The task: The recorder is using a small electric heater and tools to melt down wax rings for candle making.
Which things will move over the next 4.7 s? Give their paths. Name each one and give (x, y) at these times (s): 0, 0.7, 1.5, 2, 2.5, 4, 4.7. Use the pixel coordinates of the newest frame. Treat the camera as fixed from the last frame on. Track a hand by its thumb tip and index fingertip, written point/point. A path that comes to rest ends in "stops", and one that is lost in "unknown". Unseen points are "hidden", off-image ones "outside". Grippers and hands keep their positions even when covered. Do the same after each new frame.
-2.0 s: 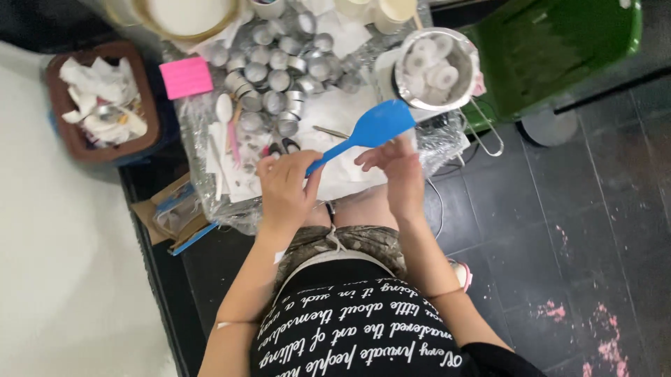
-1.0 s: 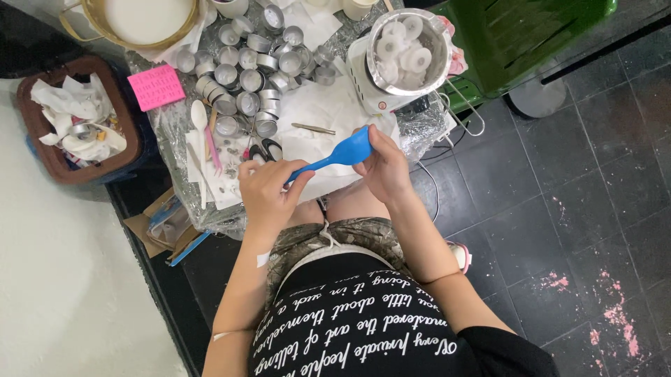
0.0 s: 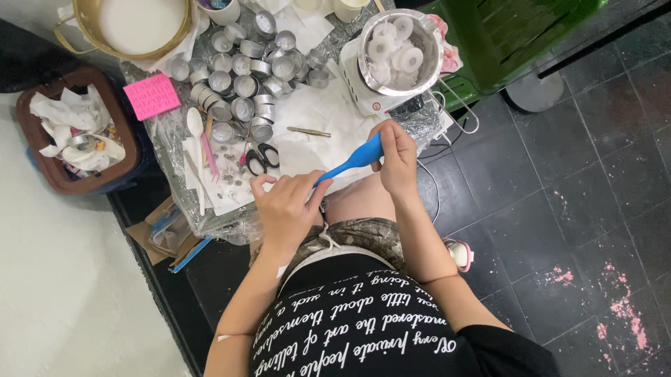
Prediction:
blue silicone spatula: (344, 167) (323, 153) (329, 164) (319, 162) (317, 164) (310, 142) (318, 144)
left hand: (329, 179)/(319, 175) (305, 170)/(296, 162) (312, 176)/(305, 169) (302, 174)/(294, 168) (301, 176)/(293, 170) (295, 166)/(290, 152) (301, 165)/(296, 156)
right hand: (387, 127)/(372, 141) (423, 62)/(417, 34) (378, 131)/(362, 141) (365, 141)/(353, 140) (347, 159)/(345, 154) (326, 142)/(331, 118) (331, 144)/(339, 140)

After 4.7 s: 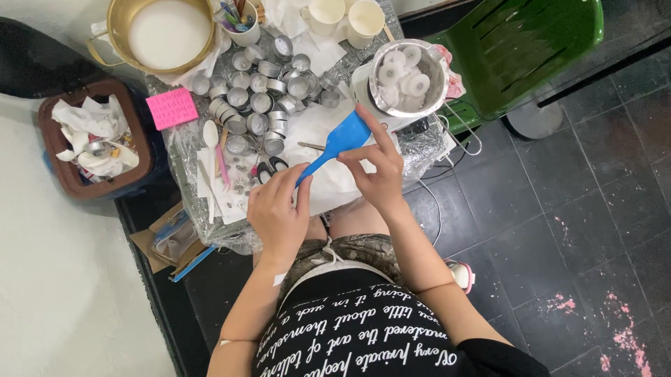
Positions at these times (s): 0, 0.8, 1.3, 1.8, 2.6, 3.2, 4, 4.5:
blue silicone spatula: (326, 156) (332, 150) (331, 153) (335, 158) (341, 167) (338, 160) (340, 159) (336, 163)
left hand: (309, 176)/(305, 167) (315, 168)/(310, 156) (313, 169)/(310, 159) (315, 174)/(314, 164) (317, 177)/(323, 164) (317, 171)/(321, 159) (324, 172)/(321, 161) (322, 174)/(320, 163)
right hand: (338, 157)/(346, 153) (414, 98)/(417, 98) (432, 101)/(428, 64) (349, 152)/(353, 126) (365, 135)/(364, 142) (430, 67)/(425, 53) (386, 128)/(383, 114) (357, 155)/(360, 145)

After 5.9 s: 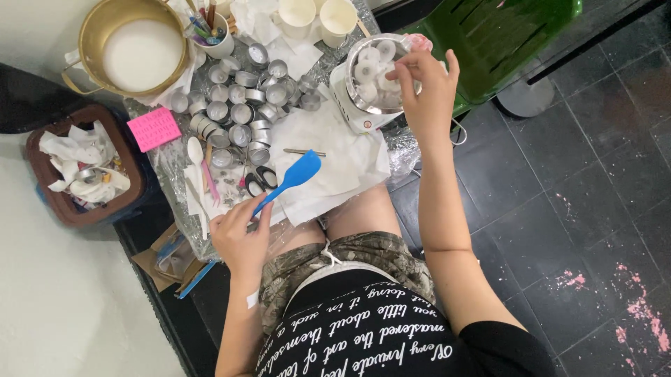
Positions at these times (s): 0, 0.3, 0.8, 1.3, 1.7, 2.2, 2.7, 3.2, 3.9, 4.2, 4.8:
blue silicone spatula: (280, 188) (270, 189) (278, 192) (276, 193) (291, 194) (284, 186) (278, 148) (271, 158) stops
left hand: (271, 202)/(265, 196) (261, 204)/(254, 198) (269, 206)/(262, 201) (268, 207)/(261, 201) (282, 214)/(279, 201) (279, 215)/(276, 194) (278, 175)/(272, 150) (315, 184)/(316, 151) (281, 195)/(283, 183) (311, 203)/(314, 190) (317, 211)/(315, 192)
right hand: (402, 65)/(403, 56) (412, 63)/(406, 57) (400, 70)/(395, 61) (407, 70)/(395, 56) (392, 80)/(393, 77) (427, 85)/(431, 42) (304, 210)/(313, 163) (321, 195)/(296, 181) (399, 136)/(414, 118) (400, 126)/(417, 113) (319, 163)/(316, 145)

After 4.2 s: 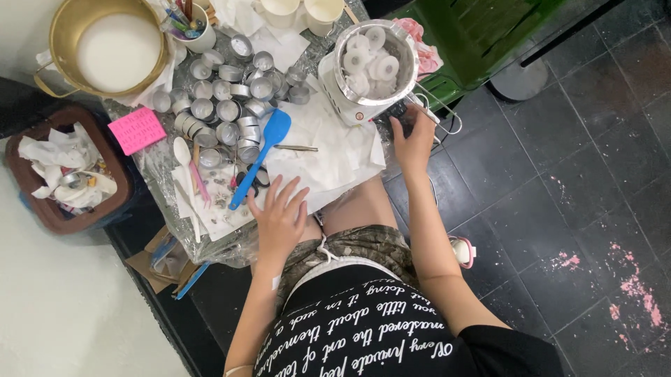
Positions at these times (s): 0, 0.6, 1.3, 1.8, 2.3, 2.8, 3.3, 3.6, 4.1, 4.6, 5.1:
blue silicone spatula: (260, 159) (260, 159) (249, 163) (401, 152) (506, 110) (459, 86) (453, 48) (453, 45) (454, 38) (441, 84) (446, 83)
metal tweezers: (296, 148) (293, 148) (305, 166) (309, 159) (309, 159) (309, 159) hidden hidden hidden hidden hidden
left hand: (304, 203)/(306, 190) (311, 210)/(307, 191) (242, 189)/(230, 176) (387, 206)/(389, 192) (449, 131)/(457, 124) (363, 143)/(360, 131) (358, 132)/(351, 103) (357, 133)/(350, 106) (354, 135)/(349, 105) (356, 131)/(348, 105) (351, 138)/(349, 103)
right hand: (392, 120)/(409, 105) (310, 162)/(306, 143) (330, 177)/(324, 158) (419, 166)/(416, 154) (559, 123)/(547, 115) (495, 78)/(481, 79) (470, 20)/(455, 37) (478, 8)/(459, 26) (483, 3)/(463, 24) (479, 81)/(464, 83) (482, 83)/(469, 81)

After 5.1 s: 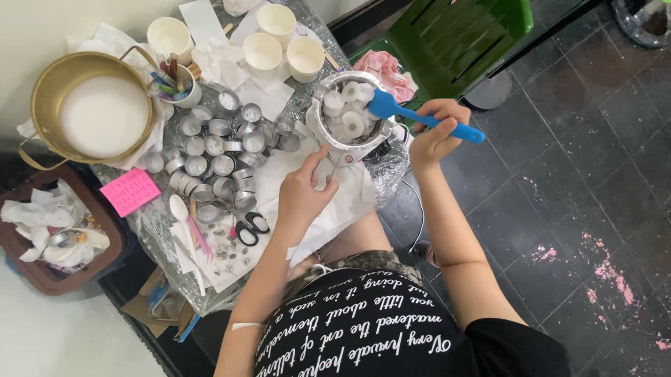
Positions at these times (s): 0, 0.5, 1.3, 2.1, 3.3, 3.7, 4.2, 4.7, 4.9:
blue silicone spatula: (419, 117) (420, 125) (407, 110) (418, 92) (428, 107) (410, 129) (410, 132) (417, 118) (425, 107)
right hand: (453, 122)/(441, 116) (455, 134)/(443, 135) (419, 100)/(412, 103) (425, 70)/(421, 81) (446, 98)/(442, 101) (419, 132)/(419, 131) (418, 140)/(416, 138) (427, 126)/(425, 124) (439, 107)/(438, 107)

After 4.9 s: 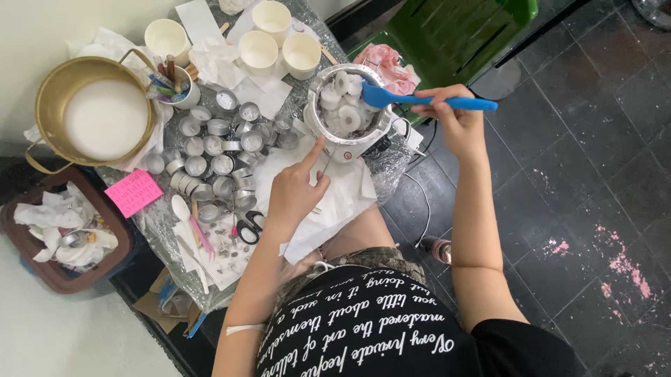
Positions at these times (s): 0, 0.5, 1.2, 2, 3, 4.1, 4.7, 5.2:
blue silicone spatula: (423, 101) (425, 98) (404, 62) (405, 74) (389, 49) (407, 66) (410, 75) (409, 80)
left hand: (322, 175)/(323, 135) (319, 172)/(322, 132) (315, 173)/(311, 145) (312, 171)/(307, 141) (311, 166)/(307, 139) (308, 160)/(304, 136) stops
right hand: (437, 100)/(436, 101) (447, 92)/(444, 93) (408, 55)/(404, 55) (415, 64)/(411, 67) (396, 29)/(393, 39) (429, 45)/(422, 57) (435, 58)/(427, 67) (422, 72)/(416, 76)

